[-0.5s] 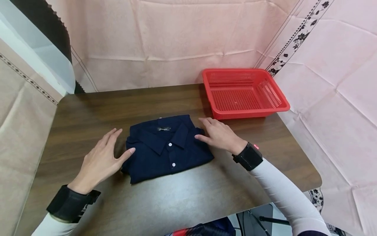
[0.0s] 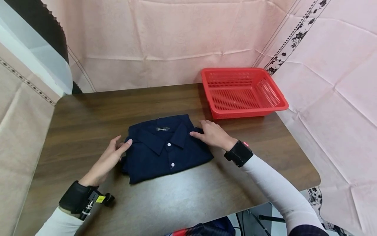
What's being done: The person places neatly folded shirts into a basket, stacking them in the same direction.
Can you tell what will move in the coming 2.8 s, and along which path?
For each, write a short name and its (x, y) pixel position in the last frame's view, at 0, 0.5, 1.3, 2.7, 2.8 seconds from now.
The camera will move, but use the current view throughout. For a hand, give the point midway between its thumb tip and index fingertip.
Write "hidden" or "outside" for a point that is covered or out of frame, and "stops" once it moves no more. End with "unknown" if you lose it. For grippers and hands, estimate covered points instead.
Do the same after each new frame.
folded navy blue shirt: (167, 147) (167, 148) (167, 150) (218, 91) (223, 87)
left hand: (124, 138) (132, 139) (141, 143) (194, 82) (200, 78)
right hand: (194, 128) (195, 134) (179, 139) (230, 82) (235, 79)

